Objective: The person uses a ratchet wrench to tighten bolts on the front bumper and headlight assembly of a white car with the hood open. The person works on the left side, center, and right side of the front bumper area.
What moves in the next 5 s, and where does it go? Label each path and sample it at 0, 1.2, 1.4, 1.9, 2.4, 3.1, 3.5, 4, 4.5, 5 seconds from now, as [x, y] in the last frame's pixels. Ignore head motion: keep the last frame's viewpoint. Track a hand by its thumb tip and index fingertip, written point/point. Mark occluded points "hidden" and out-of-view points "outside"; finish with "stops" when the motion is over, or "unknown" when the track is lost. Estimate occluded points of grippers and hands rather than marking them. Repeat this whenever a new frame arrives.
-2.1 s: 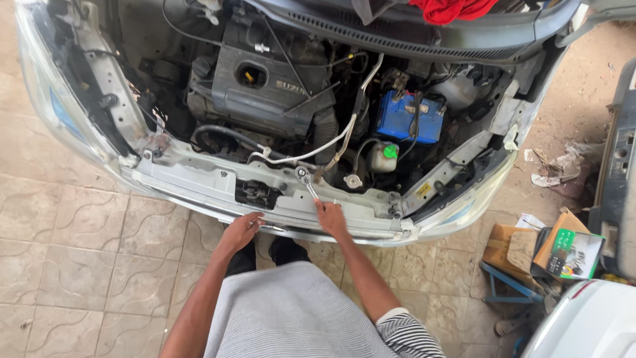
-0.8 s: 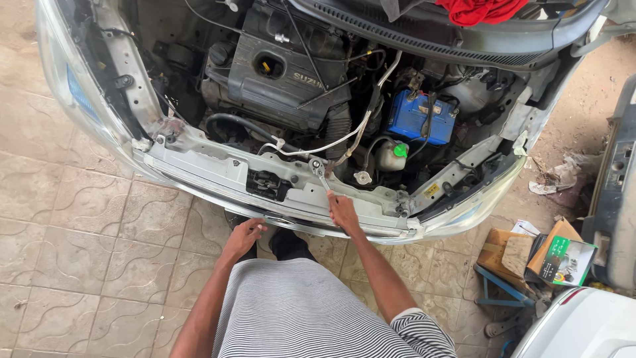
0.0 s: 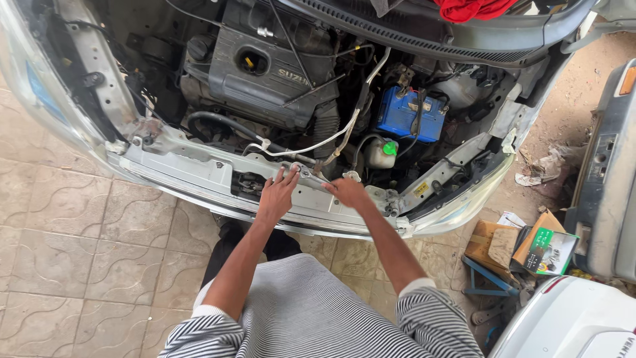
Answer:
chrome ratchet wrench: [324, 183] [316, 235] [292, 246] [234, 253] [200, 252] [135, 189] [59, 102] outside outside outside
left hand: [285, 192]/[297, 173] [264, 217]/[268, 205] [254, 217]/[261, 209] [148, 241]/[158, 233] [79, 245]/[91, 239] [3, 141]/[7, 128] outside outside outside outside
right hand: [323, 185]/[330, 191] [319, 237]/[317, 257] [293, 251]/[298, 270] [236, 261]/[238, 281] [199, 257]/[198, 279] [134, 192]/[142, 218] [53, 106]/[53, 136] outside outside outside

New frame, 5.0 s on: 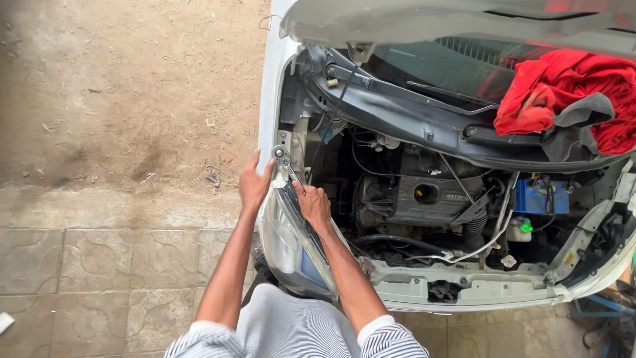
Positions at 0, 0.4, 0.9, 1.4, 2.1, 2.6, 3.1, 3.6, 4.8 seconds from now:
chrome ratchet wrench: [293, 177] [295, 175] [303, 157] [287, 174] [267, 173] [277, 171] [295, 169] [305, 163] [292, 192]
left hand: [274, 159]/[258, 148] [284, 148]/[262, 133] [276, 149]/[256, 145] [282, 143]/[274, 141] [282, 144]/[279, 138] [278, 139]/[275, 136] [280, 142]/[274, 144] [283, 148]/[277, 151] [273, 151]/[276, 150]
right hand: [294, 183]/[301, 195] [295, 180]/[304, 194] [304, 161]/[319, 163] [285, 177]/[286, 199] [262, 177]/[251, 193] [276, 178]/[265, 200] [298, 172]/[303, 183] [309, 165]/[316, 171] [292, 198]/[285, 221]

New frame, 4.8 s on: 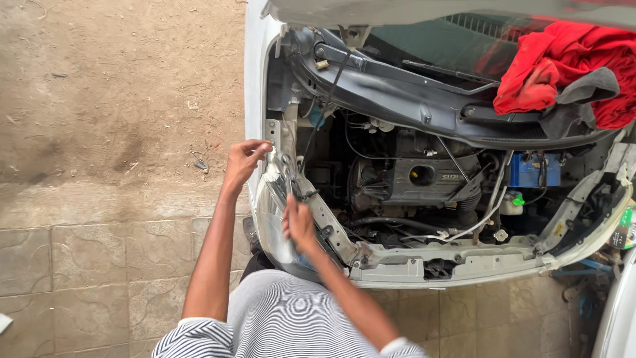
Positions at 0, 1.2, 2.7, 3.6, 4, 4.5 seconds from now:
chrome ratchet wrench: [289, 189] [295, 162] [298, 157] [287, 161] [293, 160] [293, 160]
left hand: [267, 147]/[269, 145] [238, 196]/[242, 194] [276, 140]/[272, 127] [275, 137]/[272, 123] [275, 127]/[265, 132] [267, 116]/[262, 132]
right hand: [290, 196]/[284, 219] [296, 166]/[308, 182] [297, 160]/[314, 175] [287, 164]/[296, 179] [293, 163]/[307, 178] [293, 164]/[311, 179]

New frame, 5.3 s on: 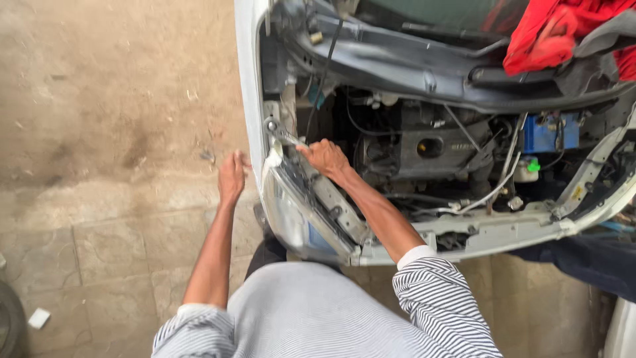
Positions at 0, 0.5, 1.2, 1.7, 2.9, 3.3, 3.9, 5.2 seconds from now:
chrome ratchet wrench: [295, 142] [307, 140] [357, 271] [414, 312] [477, 331] [504, 302] [531, 264] [531, 248]
left hand: [239, 153]/[246, 160] [232, 199]/[239, 201] [252, 189]/[241, 181] [257, 221]/[259, 218] [395, 284]/[393, 279] [420, 271]/[418, 266] [411, 274]/[406, 270] [476, 257]/[470, 253]
right hand: [299, 152]/[319, 161] [309, 140]/[313, 168] [346, 274]/[347, 290] [402, 310]/[396, 324] [470, 334]/[469, 346] [498, 305]/[496, 317] [535, 266]/[525, 280] [535, 248]/[530, 266]

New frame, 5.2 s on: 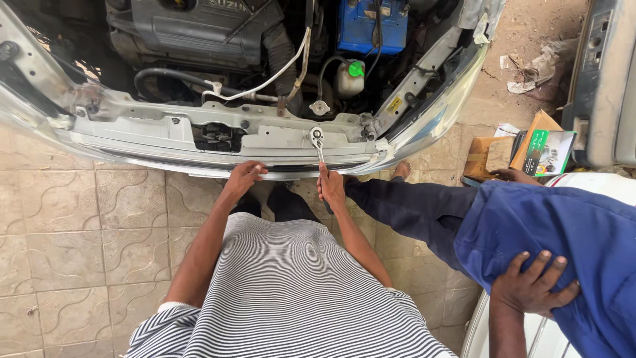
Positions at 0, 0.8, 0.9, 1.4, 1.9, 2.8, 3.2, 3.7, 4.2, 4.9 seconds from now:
chrome ratchet wrench: [321, 162] [322, 162] [319, 160] [331, 157] [335, 136] [317, 165] [304, 167] [324, 162] [337, 138] [330, 166]
left hand: [258, 167]/[263, 166] [309, 139]/[302, 131] [306, 138]/[297, 132] [311, 140]/[307, 132] [308, 133]/[304, 136] [309, 141]/[307, 131] [307, 141]/[307, 130] [311, 138]/[305, 132] [306, 140]/[302, 138] [287, 144]/[289, 135]
right hand: [322, 161]/[320, 186] [320, 166]/[329, 176] [318, 164]/[327, 176] [329, 162]/[343, 174] [337, 141]/[353, 149] [315, 165]/[317, 185] [305, 170]/[303, 190] [322, 166]/[332, 179] [337, 143]/[352, 143] [331, 166]/[332, 188]

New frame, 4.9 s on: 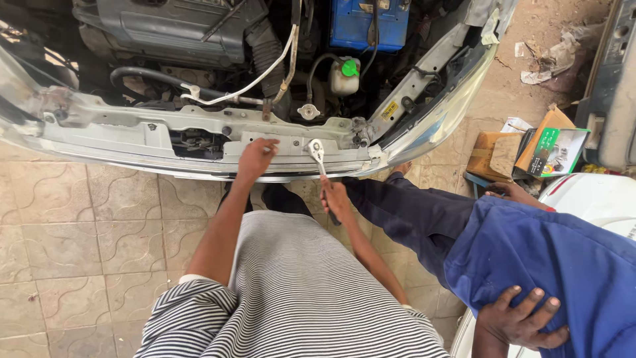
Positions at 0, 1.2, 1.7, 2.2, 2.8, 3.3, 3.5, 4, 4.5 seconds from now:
chrome ratchet wrench: [323, 175] [320, 166] [314, 160] [306, 159] [274, 163] [262, 144] [264, 142] [266, 161] [262, 164]
left hand: [277, 151]/[279, 142] [268, 142]/[269, 138] [286, 168]/[287, 167] [296, 179]/[296, 178] [259, 160]/[268, 176] [248, 130]/[242, 142] [245, 133]/[247, 143] [217, 156]/[224, 161] [215, 164]/[220, 168]
right hand: [324, 176]/[324, 197] [504, 291]/[524, 286] [311, 163]/[321, 181] [427, 245]/[434, 232] [451, 280]/[467, 269] [259, 158]/[253, 144] [252, 143]/[248, 131] [263, 159]/[264, 161] [268, 159]/[251, 171]

